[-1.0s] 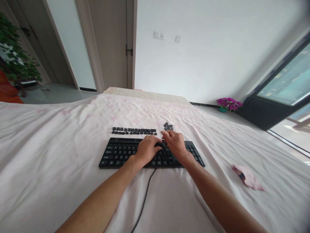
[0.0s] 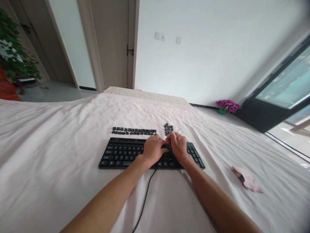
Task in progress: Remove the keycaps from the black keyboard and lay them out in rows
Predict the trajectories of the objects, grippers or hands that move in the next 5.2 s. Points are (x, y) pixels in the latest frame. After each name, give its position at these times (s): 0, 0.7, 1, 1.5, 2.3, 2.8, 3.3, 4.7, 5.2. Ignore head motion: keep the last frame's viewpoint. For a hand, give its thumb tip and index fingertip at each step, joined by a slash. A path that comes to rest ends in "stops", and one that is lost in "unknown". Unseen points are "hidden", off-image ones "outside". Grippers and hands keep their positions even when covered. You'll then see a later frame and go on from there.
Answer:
wire keycap puller: (174, 135) (171, 138) (179, 136) (170, 129) (171, 128) (178, 128) (184, 128) hidden hidden
wide black keycap: hidden hidden (167, 144) (164, 140) (161, 130) stops
left hand: (168, 148)/(166, 144) (166, 143)/(165, 146) (167, 146)/(168, 142) (162, 143)/(162, 133) (128, 134)/(130, 132) (120, 130)/(122, 130) (117, 130)/(119, 130) (116, 142)/(120, 141) (116, 142)/(121, 141)
right hand: (170, 132)/(167, 140) (167, 137)/(168, 146) (176, 133)/(171, 143) (170, 131)/(168, 133) (165, 130)/(164, 130) (164, 130)/(163, 131) (171, 127)/(171, 130) (192, 142)/(193, 147) (181, 148)/(182, 144)

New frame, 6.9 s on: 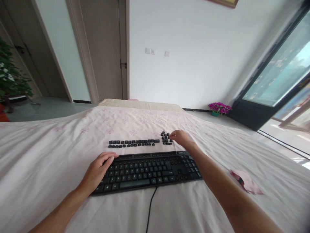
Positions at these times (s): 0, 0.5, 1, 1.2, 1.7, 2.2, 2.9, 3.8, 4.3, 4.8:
wire keycap puller: (175, 145) (175, 145) (175, 145) (175, 146) (175, 146) (176, 146) (175, 145) (174, 145) (176, 146) (184, 158)
right hand: (172, 138)/(170, 137) (170, 139)/(169, 138) (167, 138)/(165, 138) (166, 140)/(165, 139) (166, 139)/(165, 138) (168, 137)/(167, 137) (168, 135)/(167, 135) (163, 137)/(163, 136) (171, 135)/(170, 136) (197, 163)/(192, 161)

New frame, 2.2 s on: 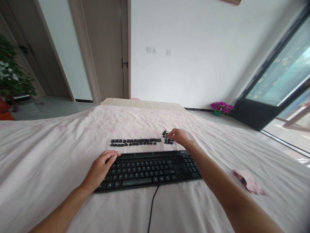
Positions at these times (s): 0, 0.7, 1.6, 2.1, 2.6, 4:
wire keycap puller: (177, 145) (177, 144) (176, 145) (178, 145) (185, 157) hidden
right hand: (169, 136)/(168, 136) (170, 134)/(168, 134) (165, 136)/(164, 135) (173, 135)/(172, 135) (199, 163)/(194, 160) (182, 135)/(179, 134)

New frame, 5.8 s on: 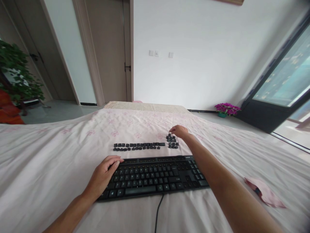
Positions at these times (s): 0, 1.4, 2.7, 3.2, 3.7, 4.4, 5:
wire keycap puller: hidden hidden hidden (181, 133) (150, 153) (111, 159) (100, 167)
left hand: (118, 161)/(123, 160) (119, 161)/(123, 161) (118, 161)/(123, 161) (116, 161)/(122, 160) (108, 158)/(115, 156) (101, 162)/(109, 160) (102, 168)/(108, 166)
right hand: (172, 133)/(170, 132) (173, 137)/(172, 136) (171, 134)/(172, 134) (175, 131)/(168, 138) (145, 146)/(142, 154) (105, 155)/(110, 160) (93, 163)/(101, 167)

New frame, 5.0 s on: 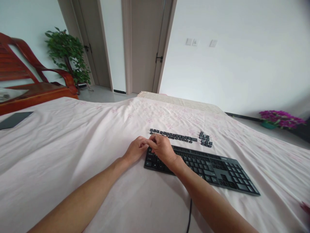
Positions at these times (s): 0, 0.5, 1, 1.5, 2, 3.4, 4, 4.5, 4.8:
wire keycap puller: (151, 144) (155, 143) (162, 142) (158, 142) (155, 135) hidden (164, 125) (158, 142) (155, 145)
medium black keycap: hidden hidden hidden (151, 144) (148, 141) (152, 127) stops
left hand: (148, 145)/(152, 145) (153, 151)/(155, 149) (155, 148)/(154, 150) (151, 146)/(153, 143) (150, 143)/(148, 135) (147, 140)/(148, 135) (148, 140)/(150, 138) (153, 146)/(156, 145) (155, 150)/(157, 149)
right hand: (147, 139)/(150, 144) (150, 138)/(152, 145) (156, 139)/(156, 148) (158, 138)/(155, 144) (155, 135)/(153, 137) (155, 126)/(154, 126) (161, 119)/(158, 127) (158, 138)/(157, 143) (151, 141)/(152, 146)

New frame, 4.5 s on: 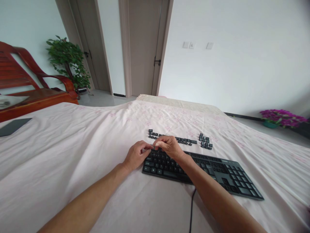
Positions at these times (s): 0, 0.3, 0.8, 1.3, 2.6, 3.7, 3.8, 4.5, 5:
small black keycap: hidden hidden hidden hidden hidden (152, 147) (152, 147) (156, 130) (155, 131)
left hand: (151, 150)/(153, 149) (153, 155)/(154, 154) (155, 155)/(155, 155) (156, 154)/(157, 156) (157, 154)/(156, 155) (153, 149)/(150, 138) (153, 149)/(150, 138) (148, 145)/(149, 139) (148, 145)/(150, 141)
right hand: (154, 142)/(154, 148) (148, 145)/(149, 151) (150, 144)/(151, 151) (155, 148)/(156, 157) (155, 150)/(153, 152) (155, 147)/(155, 147) (155, 147)/(155, 148) (158, 129)/(159, 130) (156, 129)/(157, 130)

